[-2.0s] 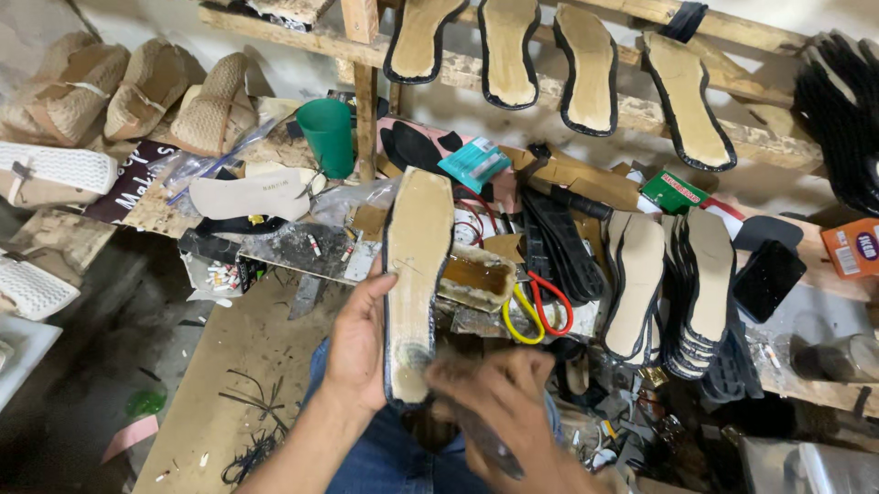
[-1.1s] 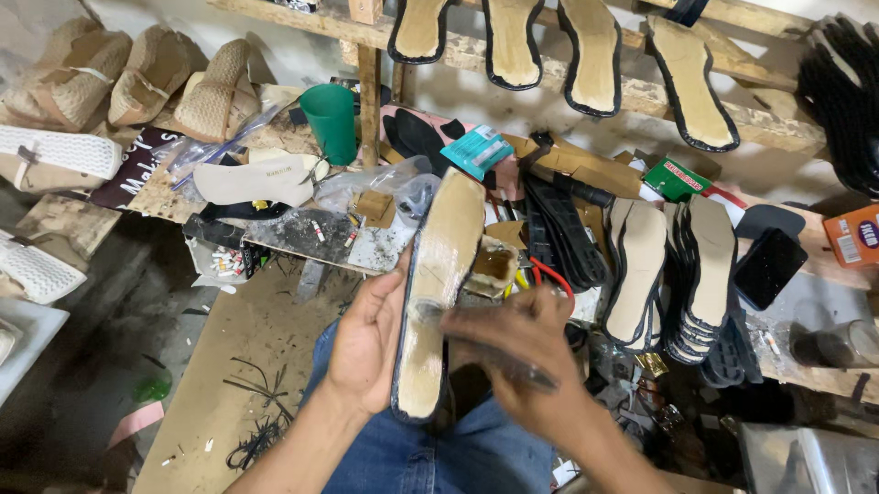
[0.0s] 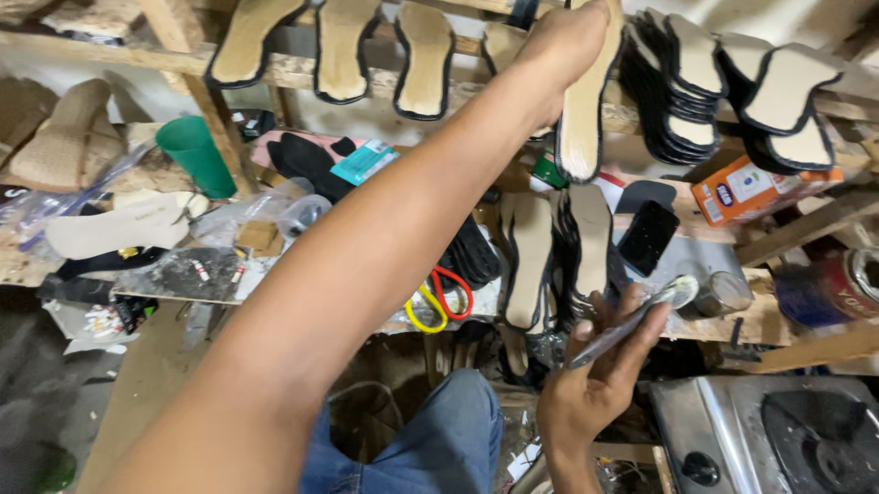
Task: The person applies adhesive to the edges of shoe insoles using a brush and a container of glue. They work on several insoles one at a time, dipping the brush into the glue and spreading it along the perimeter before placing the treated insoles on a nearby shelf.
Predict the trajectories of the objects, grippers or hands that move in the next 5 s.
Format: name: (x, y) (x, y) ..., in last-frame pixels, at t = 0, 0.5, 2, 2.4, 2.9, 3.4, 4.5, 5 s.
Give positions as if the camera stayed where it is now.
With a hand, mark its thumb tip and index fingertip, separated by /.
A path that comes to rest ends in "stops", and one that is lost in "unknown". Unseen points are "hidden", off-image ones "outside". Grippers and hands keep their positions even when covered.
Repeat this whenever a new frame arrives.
glue brush with dark handle: (629, 324) (539, 267) (571, 257) (503, 317) (548, 247) (400, 347) (439, 276) (434, 288)
stack of beige black-edged insoles: (527, 258) (527, 258) (545, 228) (439, 289) (329, 371) (333, 344) (305, 388) (317, 381)
tan insole with black edging: hidden hidden hidden hidden (340, 372) hidden (318, 388) (332, 383)
left hand: outside/(637, 22) (692, 32)/outside (427, 379)/(443, 371) (453, 290)/(477, 280) (302, 347)/(373, 350) (333, 355)/(371, 326) (304, 388)/(334, 369) (325, 391)/(348, 364)
right hand: (587, 331)/(665, 307) (499, 301)/(534, 251) (535, 284)/(591, 238) (461, 366)/(535, 284) (527, 277)/(558, 234) (385, 396)/(424, 301) (421, 284)/(410, 286) (406, 297)/(404, 286)

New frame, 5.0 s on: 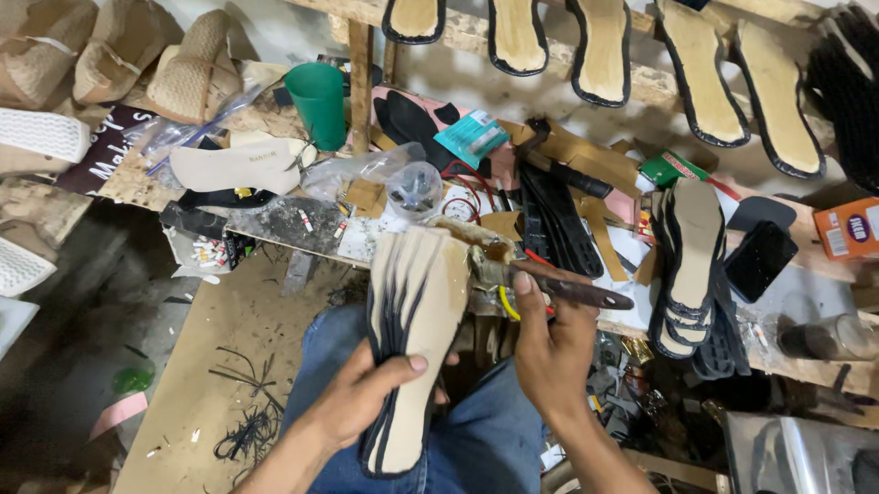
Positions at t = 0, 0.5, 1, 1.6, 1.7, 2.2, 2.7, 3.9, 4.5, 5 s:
glue brush with dark handle: (552, 281) (518, 296) (492, 359) (509, 336) (530, 277) (450, 411) (460, 427) (451, 416) outside outside
stack of beige black-edged insoles: (409, 350) (410, 358) (402, 354) (398, 350) (407, 355) (385, 336) (348, 301) (386, 337) (335, 336) (337, 343)
tan insole with black edging: (423, 354) (429, 361) (413, 357) (412, 352) (422, 358) (399, 335) (370, 299) (403, 338) (353, 331) (353, 335)
thick stack of black and beige insoles: (849, 96) (849, 96) (849, 96) (849, 96) (849, 96) (849, 96) (849, 96) (849, 96) (849, 96) outside
left hand: (419, 362)/(438, 338) (413, 347)/(447, 337) (376, 313)/(424, 317) (391, 333)/(414, 328) (400, 339)/(425, 337) (375, 300)/(417, 294) (341, 285)/(376, 264) (381, 322)/(409, 311) (328, 311)/(348, 289) (326, 317)/(350, 294)
right hand: (522, 286)/(518, 274) (488, 304)/(481, 282) (467, 374)/(453, 355) (480, 350)/(468, 329) (509, 290)/(495, 269) (440, 429)/(418, 404) (438, 426)/(428, 392) (449, 428)/(417, 396) (805, 217)/outside outside

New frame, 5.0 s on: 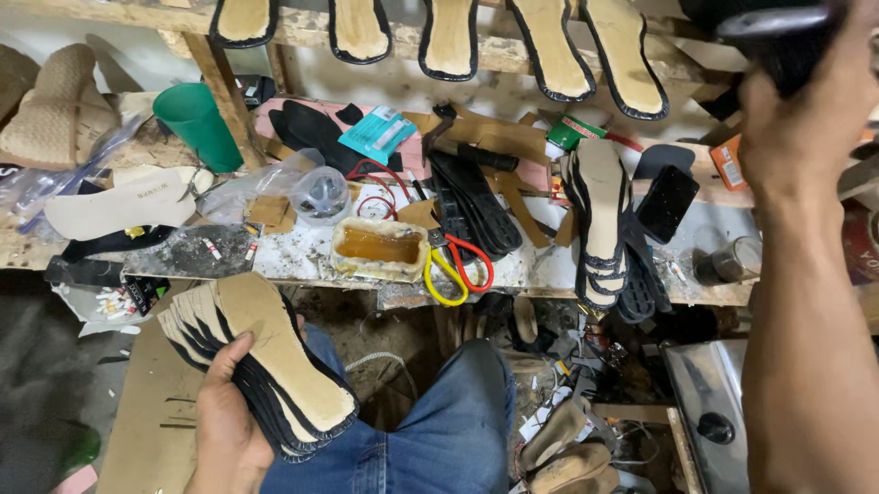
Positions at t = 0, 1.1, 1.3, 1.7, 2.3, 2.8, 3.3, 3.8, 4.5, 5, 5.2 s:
glue brush with dark handle: (783, 22) (579, 211) (591, 224) (580, 225) (556, 237) (571, 307) (750, 55) (779, 27) (687, 202) (636, 300) (618, 335)
stack of beige black-edged insoles: (264, 365) (246, 363) (283, 324) (371, 285) (365, 284) (375, 202) (627, 62) (450, 228) (265, 351) (247, 349) (277, 334)
tan insole with black edging: (283, 354) (275, 349) (313, 313) (399, 278) (395, 270) (446, 193) (553, 120) (665, 44) stops
tan insole with black edging: hidden hidden hidden hidden hidden hidden hidden (468, 227) (281, 350) (261, 345) (288, 333)
thick stack of black and beige insoles: (776, 41) (549, 175) stops
fanned stack of beige black-edged insoles: (809, 56) (809, 56) (809, 56) (809, 56) (809, 56) (809, 56) (809, 56) (809, 56) (830, 38) (601, 205) (544, 247)
left hand: (245, 341)/(272, 313) (226, 337)/(258, 311) (265, 310)/(291, 290) (364, 274)/(387, 254) (370, 269)/(365, 245) (438, 233)/(441, 235) (698, 40)/outside (480, 263)/(477, 235) (254, 315)/(290, 311) (207, 312)/(266, 295) (211, 309)/(308, 287)
right hand: (763, 92)/(820, 19) (559, 258)/(573, 189) (550, 276)/(599, 202) (552, 250)/(584, 203) (519, 238)/(544, 213) (495, 320)/(561, 287) (683, 61)/(760, 14) (747, 70)/(791, 15) (813, 94)/(825, 74) unknown

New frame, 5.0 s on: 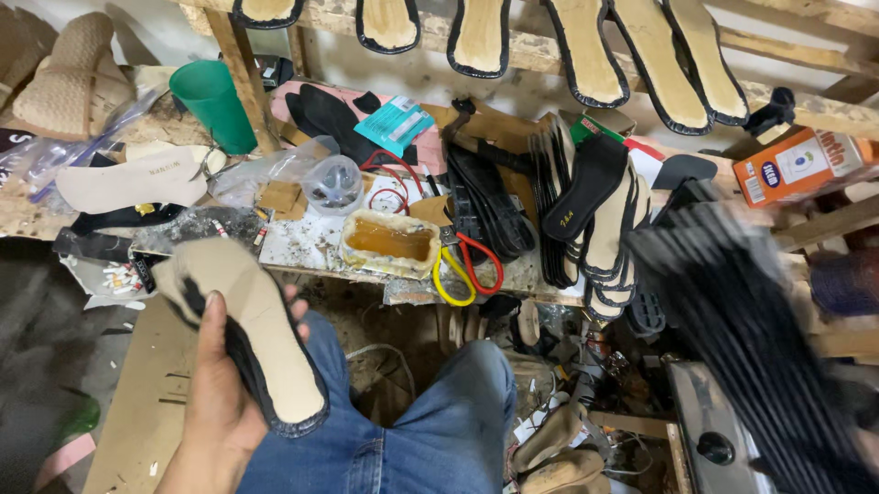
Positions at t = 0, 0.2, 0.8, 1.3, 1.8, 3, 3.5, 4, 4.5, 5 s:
glue brush with dark handle: (653, 320) (630, 353) (465, 156) (812, 91) outside (412, 234) (484, 242) (420, 318) (448, 279) (410, 375)
stack of beige black-edged insoles: (250, 336) (281, 324) (268, 356) (299, 354) (276, 366) (305, 368) (323, 364) (333, 355) (349, 362) (328, 356)
tan insole with black edging: (709, 58) (709, 58) (709, 58) (709, 58) (750, 40) (691, 57) (691, 57) (691, 57) (691, 57) hidden
tan insole with black edging: (264, 333) (293, 324) (279, 354) (311, 357) (288, 366) (318, 367) (336, 366) (350, 358) (365, 362) (342, 359)
fanned stack of beige black-edged insoles: (629, 216) (561, 256) (393, 141) stops
left hand: (212, 297)/(272, 283) (217, 295)/(315, 278) (211, 327)/(303, 309) (252, 325)/(328, 311) (229, 330)/(305, 315) (313, 349)/(342, 340) (325, 356)/(356, 328) (346, 360)/(350, 334) (362, 376)/(364, 333) (313, 342)/(340, 322)

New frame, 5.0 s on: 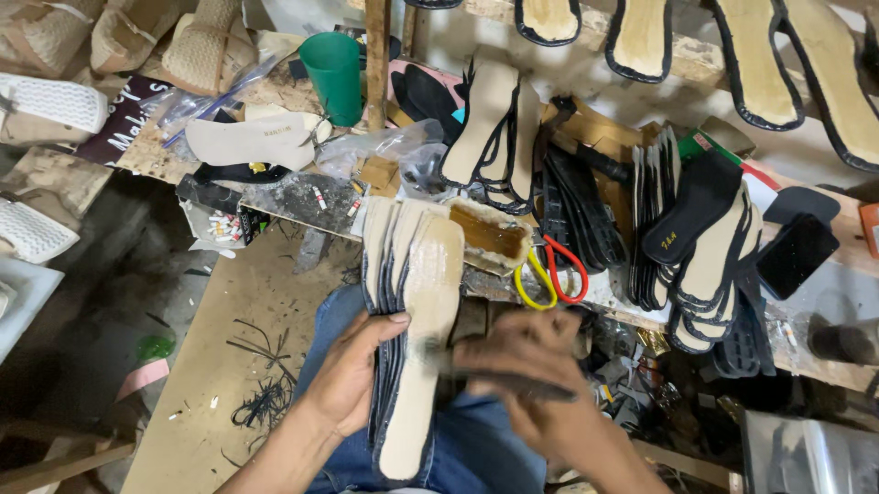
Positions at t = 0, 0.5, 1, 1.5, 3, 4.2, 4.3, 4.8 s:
glue brush with dark handle: (497, 375) (492, 392) (497, 327) (536, 260) (496, 367) (456, 422) (460, 461) (472, 341)
stack of beige black-edged insoles: (409, 338) (399, 332) (414, 333) (422, 347) (375, 299) (391, 317) (373, 308) (329, 278)
tan insole with black edging: (422, 343) (414, 339) (427, 341) (436, 355) (405, 309) (415, 328) (401, 315) (376, 272)
left hand: (399, 322)/(423, 306) (390, 318)/(406, 302) (406, 313)/(430, 309) (416, 340)/(434, 313) (377, 303)/(390, 271) (387, 301)/(402, 280) (366, 285)/(387, 270) (341, 269)/(348, 246)
right hand: (479, 378)/(464, 359) (475, 374)/(467, 347) (483, 345)/(474, 319) (515, 276)/(508, 261) (488, 383)/(480, 366) (481, 445)/(435, 409) (482, 469)/(439, 437) (436, 395)/(503, 299)

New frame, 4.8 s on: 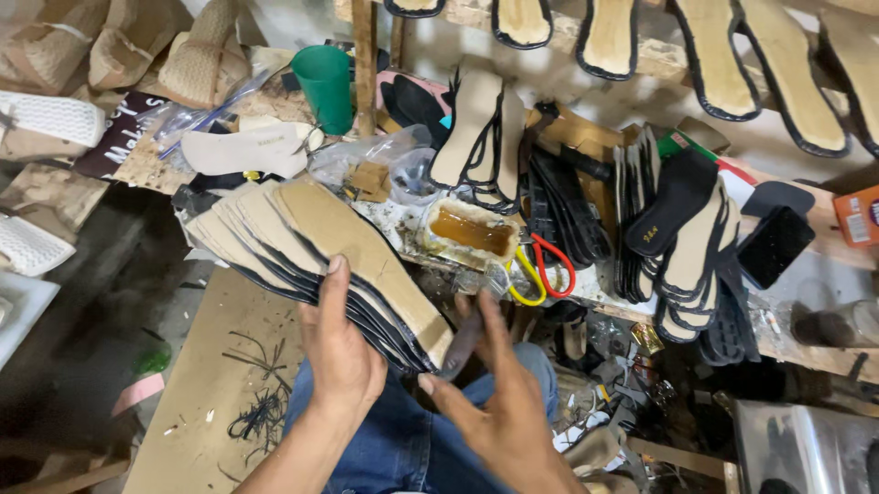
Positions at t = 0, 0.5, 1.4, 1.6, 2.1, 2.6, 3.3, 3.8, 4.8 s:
glue brush with dark handle: (463, 336) outside (852, 277) (566, 246) (547, 203) (590, 255) (555, 272) (474, 365) (474, 317)
stack of beige black-edged insoles: (323, 279) (395, 257) (340, 319) (354, 321) (364, 347) (413, 341) (421, 342) (411, 337) (403, 342)
tan insole with black edging: (368, 272) outside hidden hidden hidden hidden hidden hidden hidden
left hand: (334, 270)/(340, 248) (392, 260)/(438, 235) (370, 311)/(387, 301) (394, 328)/(398, 315) (375, 335)/(401, 320) (418, 346)/(433, 324) (430, 365)/(436, 314) (397, 317)/(424, 307) (391, 323)/(417, 319)
right hand: (429, 390)/(491, 295) (818, 341)/outside (815, 247)/(835, 230) (560, 264)/(564, 245) (526, 223)/(542, 218) (589, 258)/(567, 252) (526, 279)/(521, 262) (473, 368)/(448, 345) (473, 335)/(449, 309)

